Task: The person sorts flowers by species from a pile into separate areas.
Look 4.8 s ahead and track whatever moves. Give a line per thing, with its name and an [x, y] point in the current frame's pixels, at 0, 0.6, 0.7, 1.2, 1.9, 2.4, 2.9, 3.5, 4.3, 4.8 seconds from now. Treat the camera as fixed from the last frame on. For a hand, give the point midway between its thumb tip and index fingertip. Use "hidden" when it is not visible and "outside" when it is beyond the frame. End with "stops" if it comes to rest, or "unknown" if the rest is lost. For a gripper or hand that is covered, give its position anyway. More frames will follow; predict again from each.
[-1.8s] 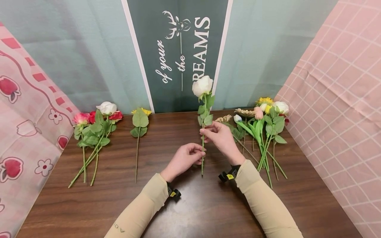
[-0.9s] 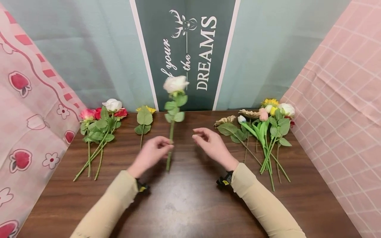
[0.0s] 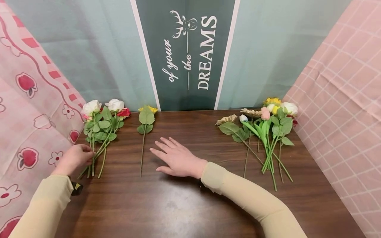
white rose: [280, 131] [280, 131] [280, 131] [280, 131] [278, 131] [279, 125] [231, 113] [203, 116] [201, 120] [119, 117]
left hand: [94, 155] [132, 134] [150, 136] [224, 166] [258, 188] [248, 175] [221, 154] [208, 155] [204, 153] [122, 145]
right hand: [155, 161] [193, 140] [207, 136] [279, 134] [280, 142] [281, 135] [233, 127] [207, 131] [204, 132] [165, 146]

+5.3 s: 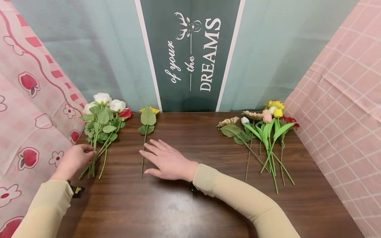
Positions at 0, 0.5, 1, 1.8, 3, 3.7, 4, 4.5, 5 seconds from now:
yellow tulip: [273, 140] [273, 140] [273, 140] [273, 140] [260, 126] [206, 128] [206, 130] [195, 133] [194, 138]
left hand: [96, 153] [98, 152] [150, 142] [242, 170] [241, 163] [210, 155] [210, 157] [188, 155] [188, 161]
right hand: [145, 163] [158, 159] [197, 139] [281, 144] [263, 130] [209, 133] [208, 133] [198, 137] [197, 142]

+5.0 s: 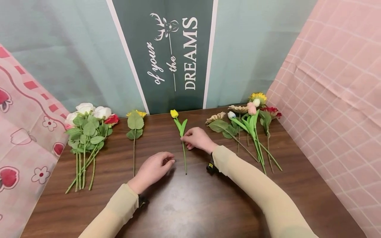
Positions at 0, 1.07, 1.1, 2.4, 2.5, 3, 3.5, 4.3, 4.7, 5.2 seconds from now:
pink tulip: [254, 134] [254, 133] [253, 133] [196, 123] [194, 125] [193, 128] [179, 133] [173, 138] stops
left hand: [178, 161] [250, 174] [250, 174] [201, 149] [200, 149] [197, 149] [184, 147] [177, 151] [187, 144] [241, 159]
right hand: [186, 141] [261, 137] [260, 137] [198, 121] [196, 122] [195, 125] [194, 128] [209, 139] [238, 128] [264, 125]

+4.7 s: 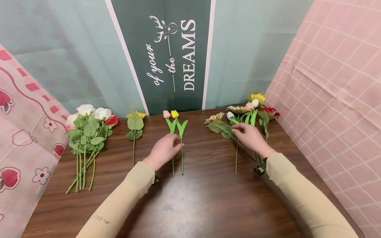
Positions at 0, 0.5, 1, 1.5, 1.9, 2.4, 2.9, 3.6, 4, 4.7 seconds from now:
pink tulip: [252, 126] [252, 126] [253, 129] [256, 125] [228, 123] [193, 126] [192, 128] [182, 130] [165, 135] [173, 137]
left hand: [186, 144] [239, 159] [256, 170] [247, 164] [217, 152] [199, 151] [198, 152] [187, 149] [169, 150] [176, 150]
right hand: [237, 129] [262, 125] [261, 131] [260, 124] [231, 122] [194, 124] [194, 127] [192, 128] [194, 134] [216, 136]

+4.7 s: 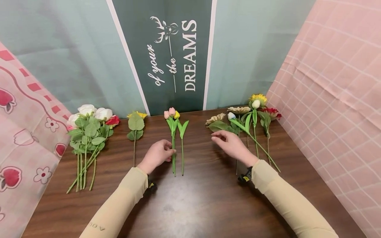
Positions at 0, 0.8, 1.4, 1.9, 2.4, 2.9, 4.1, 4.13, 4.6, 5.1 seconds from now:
pale blue tulip: [248, 133] [248, 133] [249, 134] [242, 125] [205, 121] [194, 124] [183, 134] stops
left hand: [177, 150] [244, 162] [256, 173] [243, 167] [207, 150] [200, 150] [187, 151] [187, 151] [185, 148] [211, 149]
right hand: [217, 137] [258, 131] [259, 138] [247, 128] [208, 124] [197, 126] [196, 127] [196, 127] [203, 130] [247, 124]

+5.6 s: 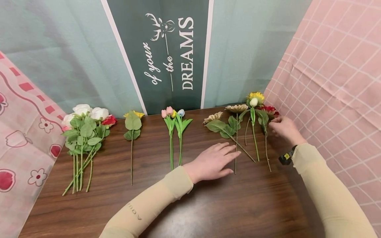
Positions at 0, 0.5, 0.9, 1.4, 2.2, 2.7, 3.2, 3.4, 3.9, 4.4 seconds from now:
red flower with broad leaves: [265, 128] [265, 128] [265, 128] [259, 119] [192, 123] [192, 124] [174, 124] [151, 124] [138, 137] [138, 137]
left hand: [242, 163] [261, 175] [259, 177] [241, 163] [198, 151] [197, 151] [175, 148] [150, 148] [134, 155] [135, 156]
right hand: [276, 125] [270, 135] [270, 135] [264, 123] [195, 125] [195, 127] [187, 131] [180, 137] [171, 146] [179, 147]

